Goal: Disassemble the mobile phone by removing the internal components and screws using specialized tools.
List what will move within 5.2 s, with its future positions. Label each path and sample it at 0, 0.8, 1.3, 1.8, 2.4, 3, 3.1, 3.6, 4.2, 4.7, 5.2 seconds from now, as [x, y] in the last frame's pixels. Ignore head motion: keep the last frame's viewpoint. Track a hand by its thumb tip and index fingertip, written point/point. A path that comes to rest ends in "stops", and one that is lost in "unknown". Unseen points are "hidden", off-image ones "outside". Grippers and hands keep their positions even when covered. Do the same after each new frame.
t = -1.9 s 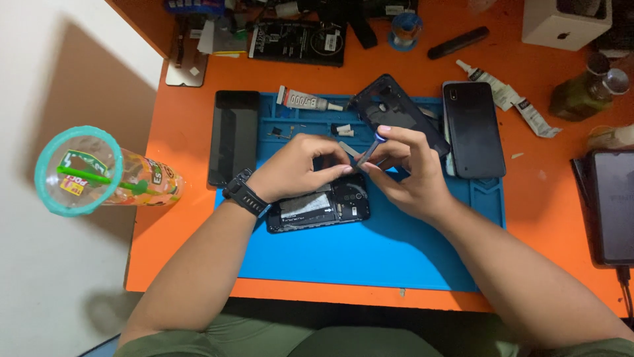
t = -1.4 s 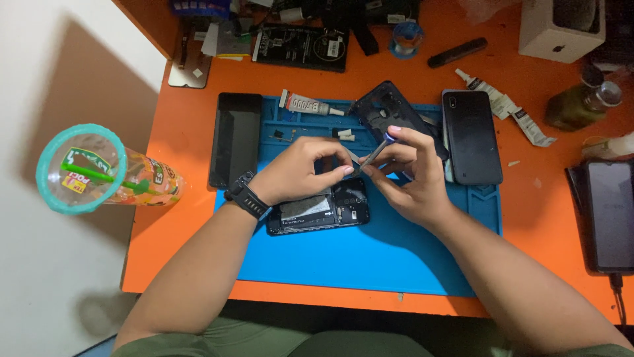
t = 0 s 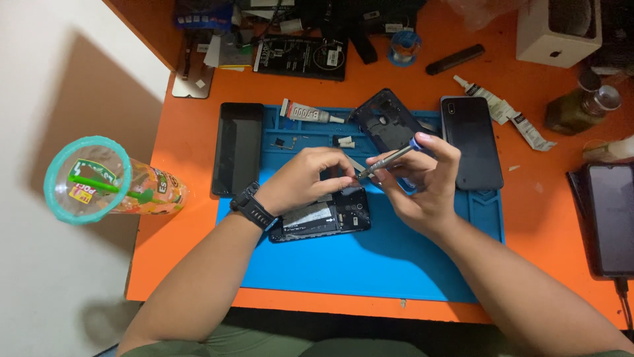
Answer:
blue-capped precision screwdriver: [389, 160] [354, 210] [375, 204] [367, 210] [366, 216] [369, 214] [366, 214] [359, 216] [397, 159] [396, 161] [412, 162]
left hand: [354, 181]/[352, 178] [340, 214]/[346, 180] [340, 215]/[347, 180] [340, 216]/[347, 179] [345, 236]/[367, 185] [340, 232]/[359, 180] [342, 230]/[359, 180] [339, 232]/[357, 179] [364, 196]/[363, 177] [364, 182]/[370, 181] [357, 176]/[365, 177]
right hand: [377, 173]/[421, 131] [346, 218]/[357, 190] [372, 219]/[380, 188] [366, 225]/[371, 199] [369, 228]/[362, 208] [362, 222]/[371, 205] [359, 222]/[364, 203] [354, 223]/[353, 204] [382, 176]/[426, 129] [380, 179]/[424, 130] [395, 173]/[451, 137]

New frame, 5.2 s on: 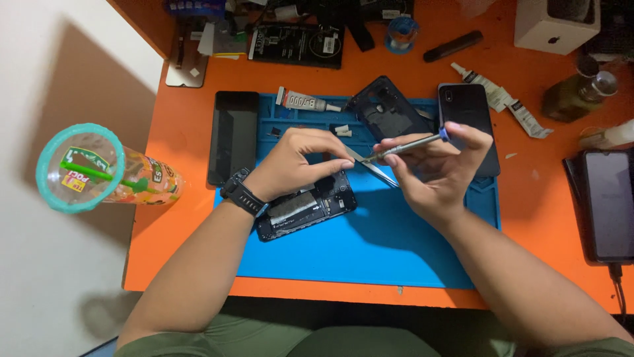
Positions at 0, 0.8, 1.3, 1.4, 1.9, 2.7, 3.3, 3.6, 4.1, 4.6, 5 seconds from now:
blue-capped precision screwdriver: [406, 147] [395, 151] [382, 174] [377, 179] [370, 183] [362, 186] [356, 190] [363, 190] [359, 192] [351, 196] [394, 145]
left hand: [351, 162]/[358, 163] [349, 168]/[358, 169] [348, 205]/[359, 168] [344, 207]/[355, 169] [342, 206]/[352, 168] [341, 206]/[352, 169] [342, 207]/[354, 168] [341, 207]/[349, 181] stops
right hand: [388, 158]/[445, 120] [378, 164]/[431, 126] [365, 183]/[404, 149] [362, 190]/[390, 153] [360, 195]/[377, 164] [358, 201]/[362, 169] [353, 199]/[348, 177] [360, 199]/[365, 176] [359, 202]/[361, 179] [351, 205]/[344, 185] [384, 161]/[404, 117]

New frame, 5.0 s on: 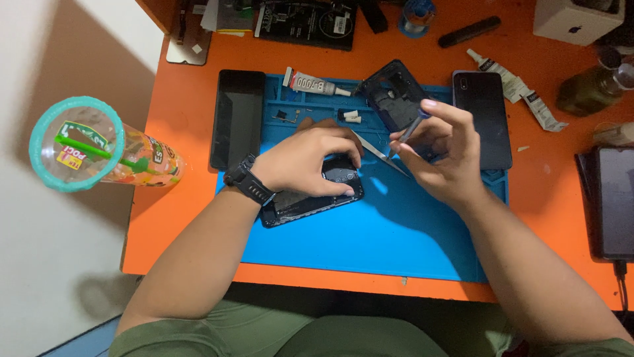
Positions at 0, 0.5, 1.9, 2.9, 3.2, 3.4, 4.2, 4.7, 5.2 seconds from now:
blue-capped precision screwdriver: [408, 133] [402, 134] [405, 148] [373, 166] [365, 174] [364, 170] [361, 170] [360, 174] [398, 133]
left hand: [351, 193]/[355, 168] [359, 181]/[362, 159] [359, 182]/[373, 145] [339, 164]/[345, 151] [339, 164]/[345, 151] [339, 165]/[346, 150] [339, 165]/[346, 151] [339, 165]/[346, 151] [350, 158]/[357, 145]
right hand: [396, 149]/[422, 103] [388, 151]/[424, 96] [385, 158]/[440, 119] [365, 181]/[386, 141] [358, 183]/[372, 150] [363, 184]/[373, 152] [353, 179]/[357, 149] [356, 186]/[356, 155] [384, 148]/[427, 97]

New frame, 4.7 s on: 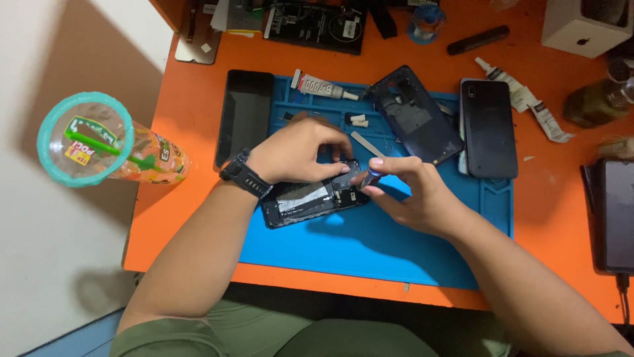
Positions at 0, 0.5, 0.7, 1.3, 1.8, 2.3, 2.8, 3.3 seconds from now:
blue-capped precision screwdriver: [369, 178] [408, 138] [416, 132] [424, 136] [421, 139] [422, 145] [397, 158] [381, 165]
opened phone with exposed internals: [316, 193] [316, 195] [316, 195] [316, 195] [316, 195] [316, 195] [335, 189] [335, 190]
left hand: [347, 168]/[354, 155] [359, 162]/[367, 149] [372, 169]/[378, 149] [368, 141]/[376, 138] [371, 158]/[373, 156] [374, 162]/[374, 157] [353, 213]/[372, 143] [354, 213]/[368, 149]
right hand: [364, 190]/[366, 159] [393, 153]/[440, 104] [400, 149]/[454, 99] [401, 149]/[466, 105] [398, 150]/[466, 108] [395, 156]/[461, 119] [379, 172]/[427, 132] [373, 178]/[400, 138]

